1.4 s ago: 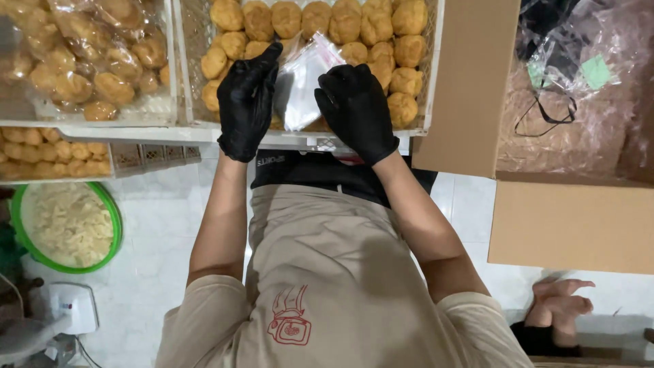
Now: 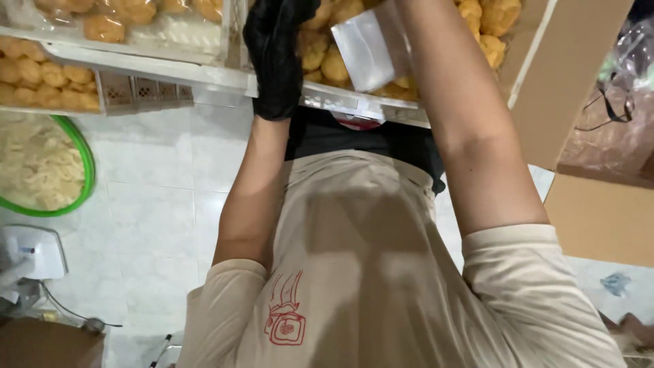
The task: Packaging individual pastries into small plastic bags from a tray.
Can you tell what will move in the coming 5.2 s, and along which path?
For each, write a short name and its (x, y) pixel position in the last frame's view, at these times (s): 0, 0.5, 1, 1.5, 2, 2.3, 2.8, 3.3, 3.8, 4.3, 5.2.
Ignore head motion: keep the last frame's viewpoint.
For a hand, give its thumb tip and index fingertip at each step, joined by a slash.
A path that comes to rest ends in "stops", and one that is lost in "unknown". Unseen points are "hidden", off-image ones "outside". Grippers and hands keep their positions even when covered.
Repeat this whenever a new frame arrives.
golden round pastry: hidden hidden (434, 15) (499, 3) (494, 48) (538, 14) outside outside outside outside outside
small clear plastic bag: hidden hidden (392, 41) (457, 22) (503, 45) outside outside outside outside outside outside
stack of clear plastic bags: (370, 48) (370, 48) (370, 48) (370, 48) (370, 48) (370, 48) (370, 48) (370, 48) (370, 48) (409, 20) outside
left hand: (293, 17)/outside (307, 30)/(290, 8) (380, 37)/(370, 9) (437, 46)/outside (464, 61)/(464, 16) (480, 46)/(493, 6) outside outside outside (397, 12)/outside outside

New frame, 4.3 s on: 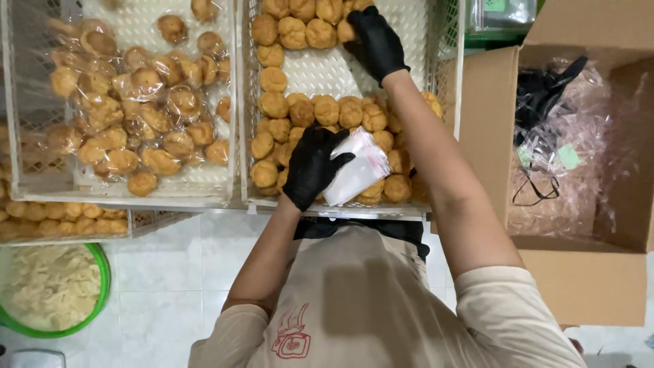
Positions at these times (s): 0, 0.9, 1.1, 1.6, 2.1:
golden round pastry: (211, 82) outside stops
small clear plastic bag: (211, 83) outside stops
golden round pastry: (349, 30) (389, 144) (387, 151) (392, 161) (384, 179)
small clear plastic bag: hidden (354, 146) (363, 160) (371, 171) (381, 183)
stack of clear plastic bags: (356, 168) (371, 167) stops
left hand: (351, 153)/(347, 131) (353, 144)/(341, 133) (383, 173)/(372, 142) (388, 184)/(378, 144) (393, 189)/(388, 154)
right hand: (345, 39)/(349, 13) (380, 156)/(391, 130) (383, 164)/(396, 135) (401, 171)/(401, 153) (401, 188)/(394, 165)

